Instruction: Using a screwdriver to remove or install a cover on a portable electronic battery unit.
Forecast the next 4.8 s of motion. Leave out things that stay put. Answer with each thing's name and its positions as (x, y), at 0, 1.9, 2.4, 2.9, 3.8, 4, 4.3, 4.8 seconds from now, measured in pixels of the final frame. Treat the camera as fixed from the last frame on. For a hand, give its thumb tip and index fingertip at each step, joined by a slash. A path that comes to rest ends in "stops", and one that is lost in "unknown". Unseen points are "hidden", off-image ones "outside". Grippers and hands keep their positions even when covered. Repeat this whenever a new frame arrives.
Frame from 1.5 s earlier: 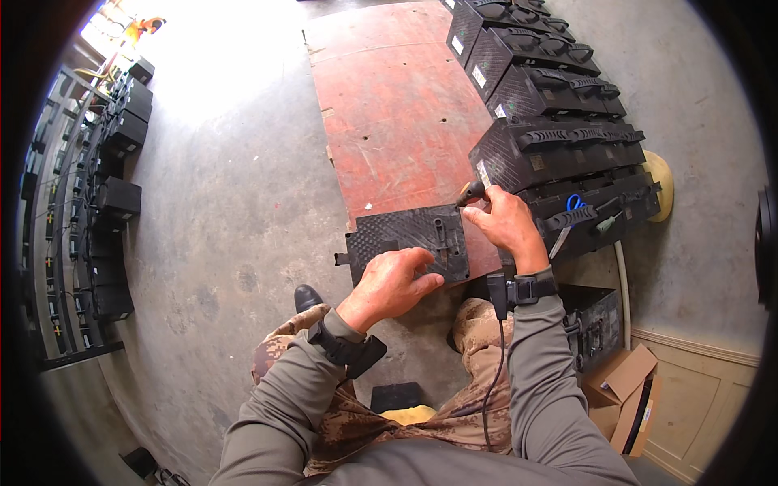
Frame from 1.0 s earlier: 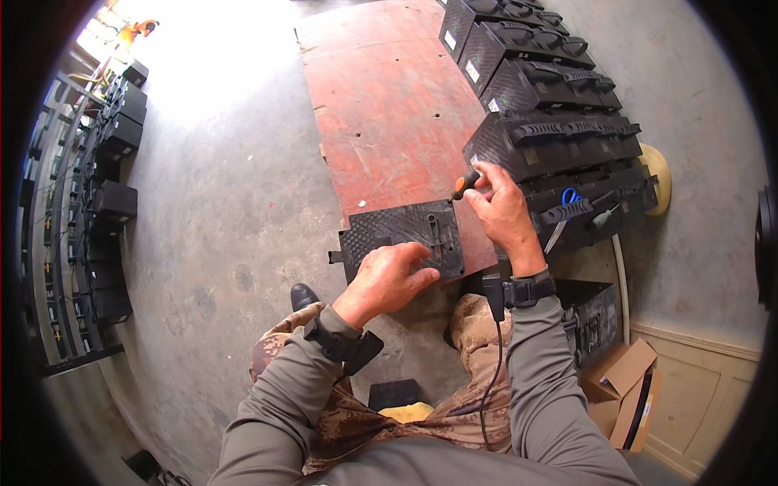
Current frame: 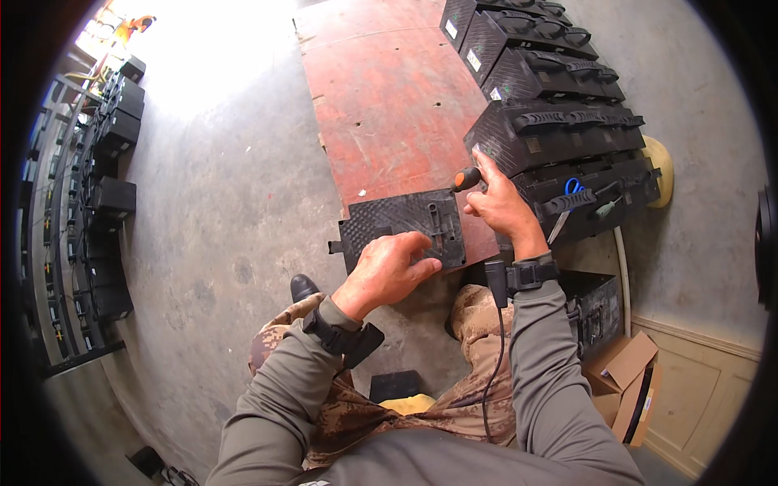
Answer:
black and orange screwdriver: (466, 180) (467, 181) (467, 179) (465, 179) (489, 218) stops
black battery unit with textured cover: (402, 231) (403, 231) (402, 231) (401, 231) (419, 246) (419, 248) (410, 246) (410, 246)
left hand: (434, 265)/(426, 246) (435, 265)/(426, 245) (433, 265)/(425, 246) (433, 264)/(423, 245) (407, 241)/(396, 224) (400, 236)/(390, 219) (380, 224)/(371, 211) (352, 218)/(342, 207)
right hand: (474, 196)/(477, 155) (474, 191)/(474, 161) (468, 187)/(475, 168) (466, 187)/(469, 165) (488, 226)/(498, 210) (487, 225)/(497, 211) (490, 219)/(488, 198) (495, 219)/(496, 199)

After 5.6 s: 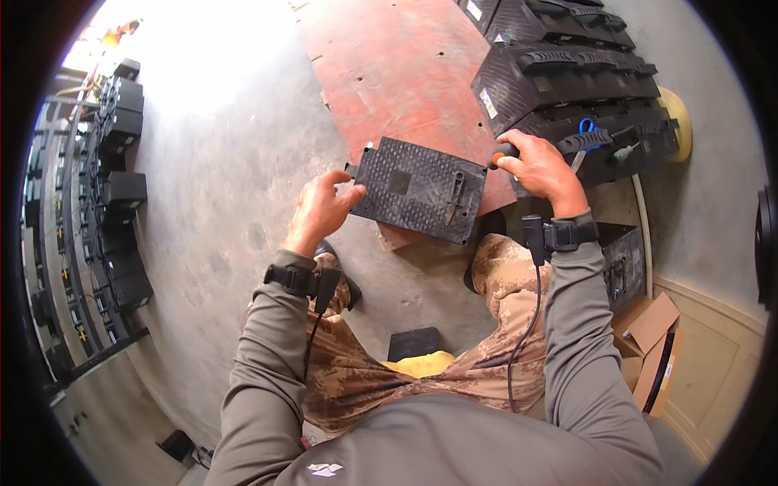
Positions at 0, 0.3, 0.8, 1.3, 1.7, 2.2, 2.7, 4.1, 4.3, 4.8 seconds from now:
black and orange screwdriver: (501, 153) (498, 148) (490, 141) (480, 122) (485, 126) (487, 126) (487, 123) (486, 110) (484, 122) (581, 137)
left hand: (360, 188)/(346, 178) (367, 212)/(353, 200) (369, 208)/(355, 208) (390, 239)/(376, 232) (408, 210)/(392, 194) (368, 178)/(356, 171) (361, 167)/(348, 164) (367, 163)/(360, 158) (375, 167)/(367, 159) (376, 166)/(371, 159)
right hand: (502, 161)/(504, 141) (492, 157)/(493, 140) (488, 146)/(487, 129) (482, 127)/(477, 110) (485, 130)/(482, 111) (485, 130)/(487, 111) (479, 129)/(493, 116) (508, 87)/(509, 89) (497, 96)/(502, 100) (633, 136)/(618, 139)

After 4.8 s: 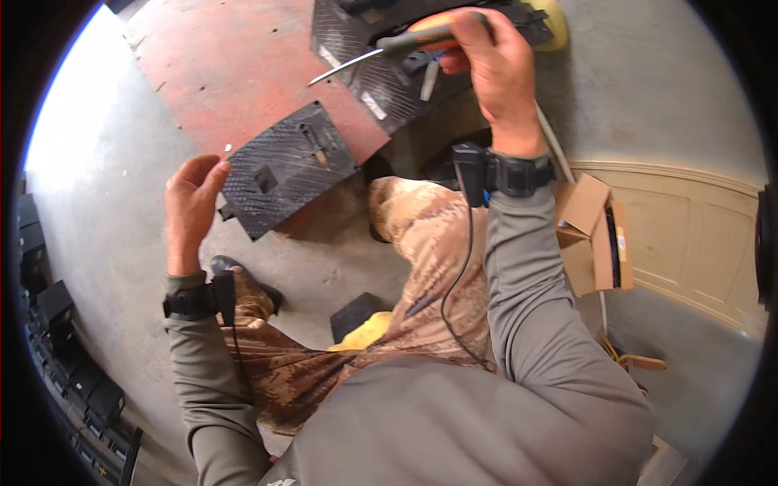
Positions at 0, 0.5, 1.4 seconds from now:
black and orange screwdriver: (407, 41) (577, 241) (564, 231)
left hand: (223, 165)/(219, 160) (243, 165)/(236, 160) (246, 169)/(238, 166)
right hand: (466, 16)/(455, 29) (603, 258)/(597, 249) (584, 247)/(582, 239)

